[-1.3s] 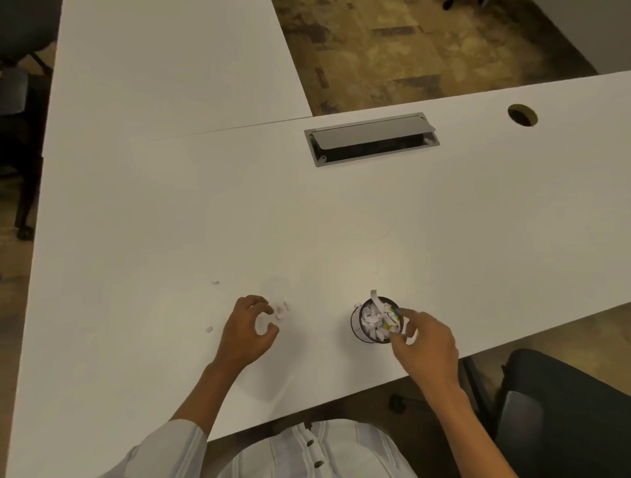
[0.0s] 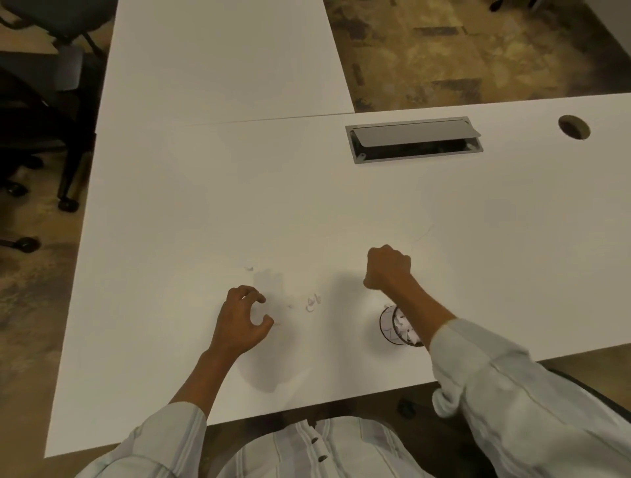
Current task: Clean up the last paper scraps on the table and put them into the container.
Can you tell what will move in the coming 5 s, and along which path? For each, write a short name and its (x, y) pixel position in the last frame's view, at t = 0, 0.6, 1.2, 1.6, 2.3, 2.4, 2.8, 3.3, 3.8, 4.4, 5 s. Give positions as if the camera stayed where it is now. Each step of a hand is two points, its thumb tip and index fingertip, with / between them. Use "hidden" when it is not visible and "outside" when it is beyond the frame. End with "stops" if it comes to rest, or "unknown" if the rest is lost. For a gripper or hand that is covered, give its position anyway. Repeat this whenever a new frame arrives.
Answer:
bunch of white paper scraps: (313, 302) (313, 302) (313, 302) (313, 302) hidden hidden hidden (385, 328) (433, 327) hidden hidden
left hand: (269, 319)/(264, 304) (244, 327)/(240, 316) (288, 311)/(287, 300) (277, 330)/(259, 299) (277, 330)/(267, 302) (281, 333)/(273, 305) (274, 370)/(278, 354) (324, 312)/(333, 307) (421, 311)/(417, 310) (375, 297)/(362, 281) (246, 271)/(248, 267)
right hand: (373, 281)/(375, 269) (388, 308)/(383, 297) (417, 307)/(425, 300) (397, 302)/(409, 301) (295, 328)/(291, 294) (292, 348)/(287, 311) (324, 348)/(316, 339) (369, 321)/(369, 317) (423, 321)/(417, 314) (409, 309)/(410, 300) (308, 321)/(307, 317)

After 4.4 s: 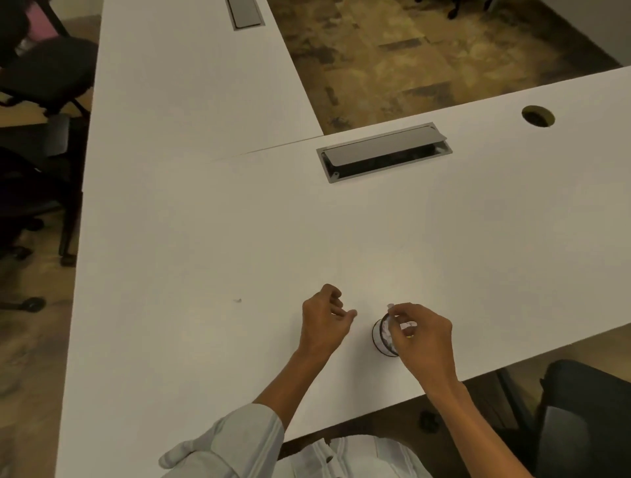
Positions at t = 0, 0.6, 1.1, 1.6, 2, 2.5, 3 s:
left hand: (357, 313)/(341, 298) (234, 304)/(236, 299) (268, 309)/(275, 308) (403, 317)/(403, 312) (409, 328)/(399, 302) (391, 339)/(394, 318) (385, 344)/(384, 329)
right hand: (390, 320)/(389, 311) (298, 345)/(297, 341) (307, 330)/(307, 328) (417, 327)/(419, 321) (410, 327)/(413, 317) (398, 350)/(399, 316) (387, 347)/(389, 315)

